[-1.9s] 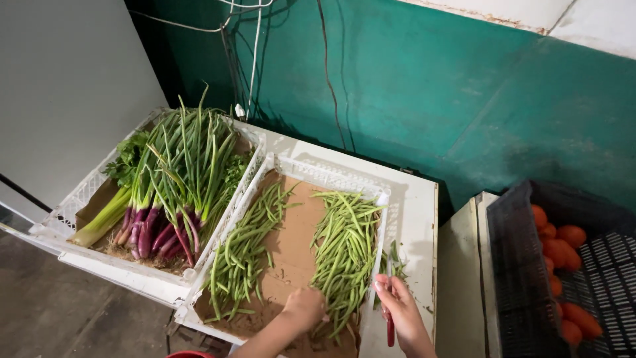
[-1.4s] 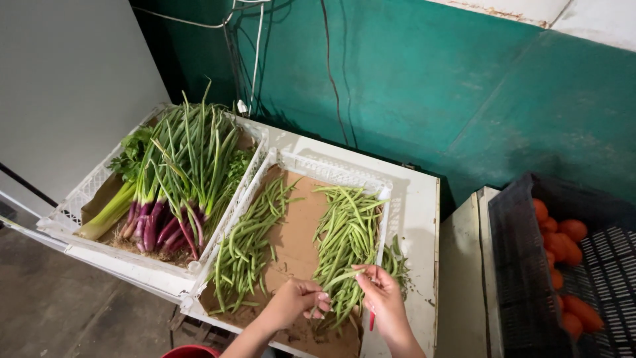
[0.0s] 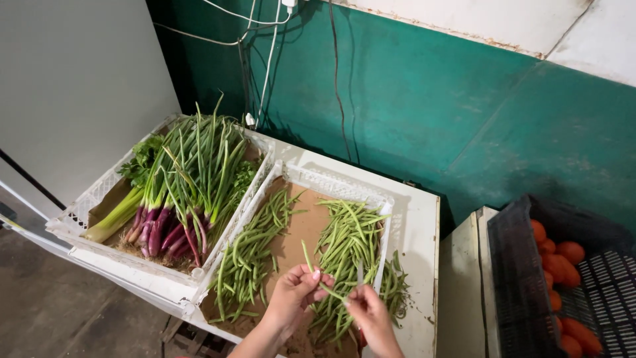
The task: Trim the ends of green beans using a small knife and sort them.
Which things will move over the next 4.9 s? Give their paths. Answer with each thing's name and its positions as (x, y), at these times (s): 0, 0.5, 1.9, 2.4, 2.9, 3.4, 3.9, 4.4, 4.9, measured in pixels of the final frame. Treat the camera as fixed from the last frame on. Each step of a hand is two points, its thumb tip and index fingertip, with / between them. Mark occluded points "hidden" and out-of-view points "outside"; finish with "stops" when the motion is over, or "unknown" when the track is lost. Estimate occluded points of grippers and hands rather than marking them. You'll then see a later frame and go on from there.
small red-handled knife: (361, 313) (355, 292) (399, 286) (396, 286) (390, 292) (369, 319) (385, 311) (401, 298) (388, 292)
long thick green bean: hidden hidden hidden hidden (342, 298) (358, 283) (362, 289) (363, 299) (357, 289)
left hand: (316, 274)/(320, 276) (315, 274)/(321, 275) (325, 293)/(315, 289) (336, 300)/(325, 297) (331, 289)/(327, 289) (347, 309)/(346, 308) (348, 319)/(349, 318) (339, 336)/(343, 333) (348, 311)/(347, 299)
right hand: (347, 303)/(350, 301) (351, 296)/(343, 298) (392, 285)/(400, 295) (386, 288)/(395, 296) (375, 284)/(372, 284) (359, 282)/(349, 279) (390, 271)/(375, 267) (403, 269)/(384, 266) (376, 283)/(382, 260)

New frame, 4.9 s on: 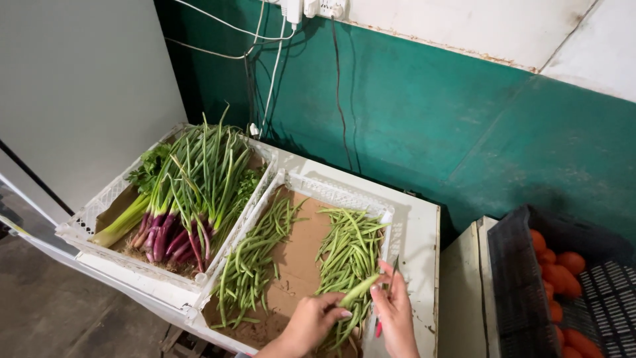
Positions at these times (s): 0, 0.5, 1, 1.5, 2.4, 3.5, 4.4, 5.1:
small red-handled knife: (387, 295) (376, 280) (374, 279) (366, 307) (403, 275) (400, 279) (407, 294) (416, 307)
long thick green bean: (356, 292) (345, 293) (344, 293) (320, 279) (277, 244) hidden hidden hidden
left hand: (347, 314)/(346, 303) (334, 305)/(336, 293) (331, 307)/(336, 292) (303, 289)/(318, 269) (282, 247)/(280, 242) (269, 211)/(270, 202) (344, 258)/(324, 237) (342, 255)/(331, 247)
right hand: (375, 286)/(381, 264) (373, 285)/(368, 295) (372, 286)/(372, 295) (365, 295)/(367, 318) (401, 278)/(399, 296) (399, 280)/(397, 298) (398, 296)/(405, 311) (406, 310)/(412, 318)

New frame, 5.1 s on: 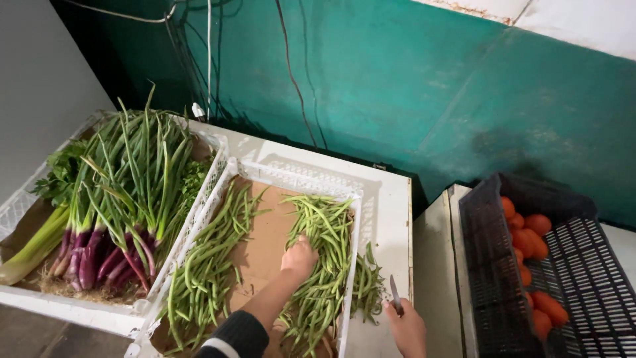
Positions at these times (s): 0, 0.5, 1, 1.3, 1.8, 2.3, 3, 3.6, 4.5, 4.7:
small red-handled knife: (396, 297) (393, 301) (391, 302) (368, 292) (354, 315) (353, 333) (365, 287) (374, 272) (349, 330) (339, 299)
small thin green bean: hidden hidden hidden (307, 329) (324, 329) (323, 321) (335, 299) hidden hidden hidden
pale green bean: hidden hidden hidden hidden hidden hidden hidden hidden (310, 319) (288, 294)
left hand: (314, 251)/(302, 243) (323, 319)/(302, 311) (289, 342)/(288, 341) (304, 327)/(307, 325) (313, 343)/(317, 336) (314, 329)/(321, 333) (314, 314)/(310, 320) (298, 345)/(282, 352) (311, 324)/(316, 322) (291, 301)/(296, 299)
right hand: (385, 303)/(393, 308) (384, 306)/(390, 312) (380, 310)/(387, 312) (359, 311)/(362, 309) (337, 314)/(335, 317) (333, 312)/(332, 313) (349, 286)/(349, 292) (365, 280)/(373, 286) (331, 297)/(328, 289) (321, 314)/(326, 305)

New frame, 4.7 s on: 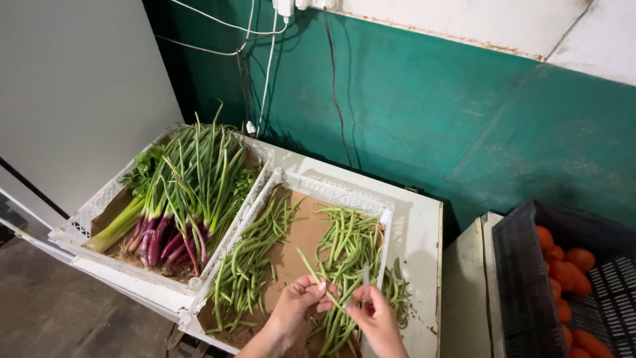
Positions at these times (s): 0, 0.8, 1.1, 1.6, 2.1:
small red-handled knife: (366, 293) (354, 286) (345, 293) (353, 283) (371, 276)
pale green bean: (320, 281) (319, 280) (319, 276) (323, 275) (287, 222)
left hand: (323, 286)/(327, 284) (324, 281)/(329, 283) (323, 276)/(330, 277) (325, 273)/(334, 276) (288, 228)/(288, 230)
right hand: (348, 304)/(353, 298) (352, 293)/(344, 289) (348, 296)/(339, 305) (352, 289)/(341, 284) (372, 282)/(367, 293)

